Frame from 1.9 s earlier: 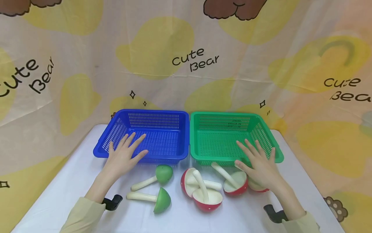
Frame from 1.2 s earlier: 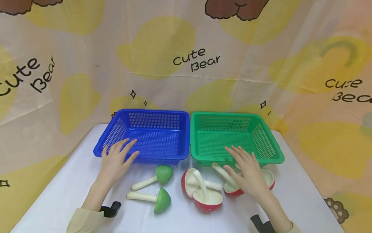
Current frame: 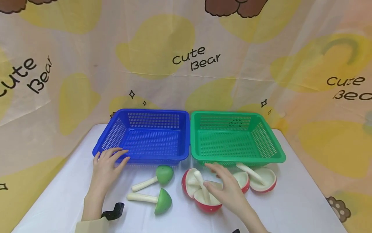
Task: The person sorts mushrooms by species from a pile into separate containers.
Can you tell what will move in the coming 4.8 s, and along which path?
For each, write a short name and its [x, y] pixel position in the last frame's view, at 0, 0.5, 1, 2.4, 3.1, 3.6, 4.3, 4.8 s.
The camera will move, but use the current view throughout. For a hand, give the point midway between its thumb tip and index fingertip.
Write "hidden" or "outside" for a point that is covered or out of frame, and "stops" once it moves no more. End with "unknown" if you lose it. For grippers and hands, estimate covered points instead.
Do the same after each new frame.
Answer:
red-capped toy mushroom: [206, 195] [206, 195] [205, 194] [199, 192] [181, 163] [173, 145] [166, 144] [164, 145]
right hand: [202, 175] [198, 177] [196, 179] [192, 172] [175, 143] [169, 126] [160, 129] [159, 132]

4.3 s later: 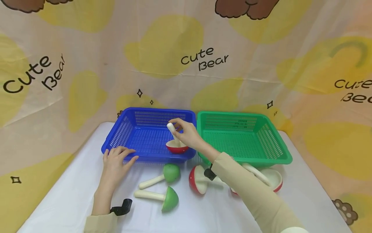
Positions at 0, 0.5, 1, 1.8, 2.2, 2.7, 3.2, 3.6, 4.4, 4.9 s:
red-capped toy mushroom: [177, 142] [175, 144] [163, 147] stops
right hand: [168, 128] [167, 131] [170, 132] [186, 144] [193, 153] [202, 166] [202, 176] [203, 177] stops

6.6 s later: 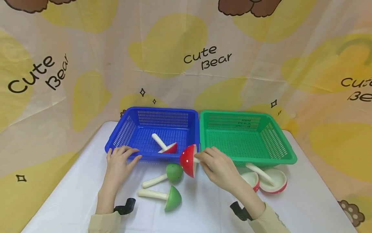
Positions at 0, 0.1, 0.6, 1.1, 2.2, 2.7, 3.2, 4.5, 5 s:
red-capped toy mushroom: [193, 161] [191, 157] [183, 138] [178, 130] [173, 134] [173, 138] [181, 133] [169, 135] [169, 135]
right hand: [196, 160] [194, 157] [186, 139] [179, 131] [174, 135] [174, 138] [178, 138] [199, 142] [214, 151]

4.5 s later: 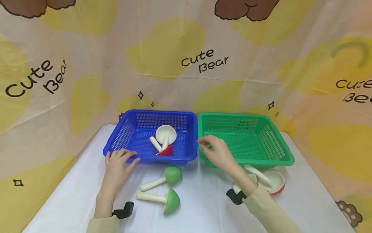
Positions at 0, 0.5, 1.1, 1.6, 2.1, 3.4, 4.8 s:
red-capped toy mushroom: [243, 183] [243, 183] [243, 183] [243, 183] [238, 183] [233, 185] [201, 154]
right hand: [197, 144] [212, 152] [225, 167] [230, 174] [231, 176] [228, 176] [196, 146]

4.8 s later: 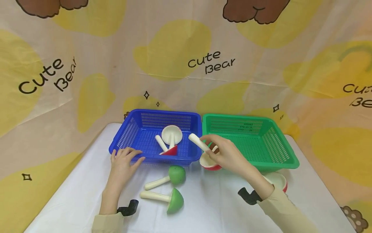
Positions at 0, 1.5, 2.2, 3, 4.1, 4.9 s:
red-capped toy mushroom: [208, 155] [183, 144] stops
right hand: [201, 147] [173, 137] [170, 141] [193, 143] [228, 160] [257, 169]

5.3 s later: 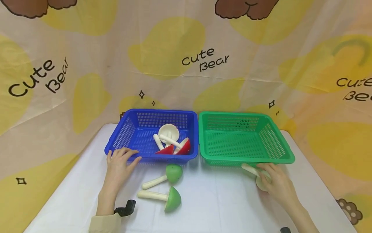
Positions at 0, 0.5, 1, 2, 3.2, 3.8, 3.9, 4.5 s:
red-capped toy mushroom: [262, 179] [262, 178] [261, 179] [250, 182] [213, 161] [188, 146] [186, 145] [168, 134]
right hand: [257, 171] [257, 174] [259, 175] [249, 179] [212, 155] [186, 140] [185, 139] [165, 129]

